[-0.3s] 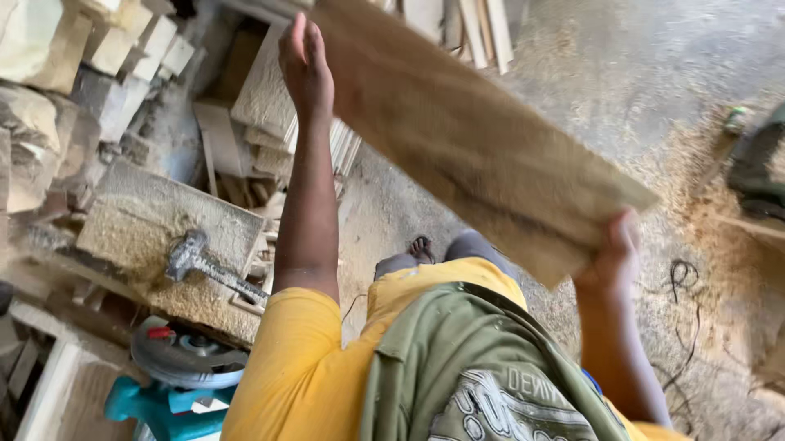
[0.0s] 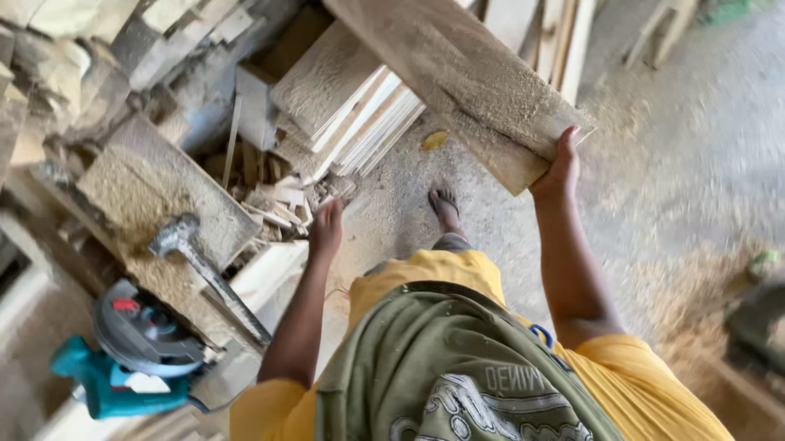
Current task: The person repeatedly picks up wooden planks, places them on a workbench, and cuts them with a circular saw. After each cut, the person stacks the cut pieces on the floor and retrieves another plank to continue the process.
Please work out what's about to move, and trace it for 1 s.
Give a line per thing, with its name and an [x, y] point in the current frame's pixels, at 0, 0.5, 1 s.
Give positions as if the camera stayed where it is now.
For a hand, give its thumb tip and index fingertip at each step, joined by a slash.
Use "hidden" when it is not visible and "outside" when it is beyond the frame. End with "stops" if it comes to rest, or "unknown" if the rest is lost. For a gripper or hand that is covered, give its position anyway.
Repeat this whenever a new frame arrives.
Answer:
wide wooden plank with dark crack: [451, 76] outside outside
left hand: [337, 199]/[336, 201] [358, 344]/[372, 348] [376, 380]/[386, 377]
right hand: [572, 126]/[543, 121] outside/[447, 8] [396, 37]/[424, 30]

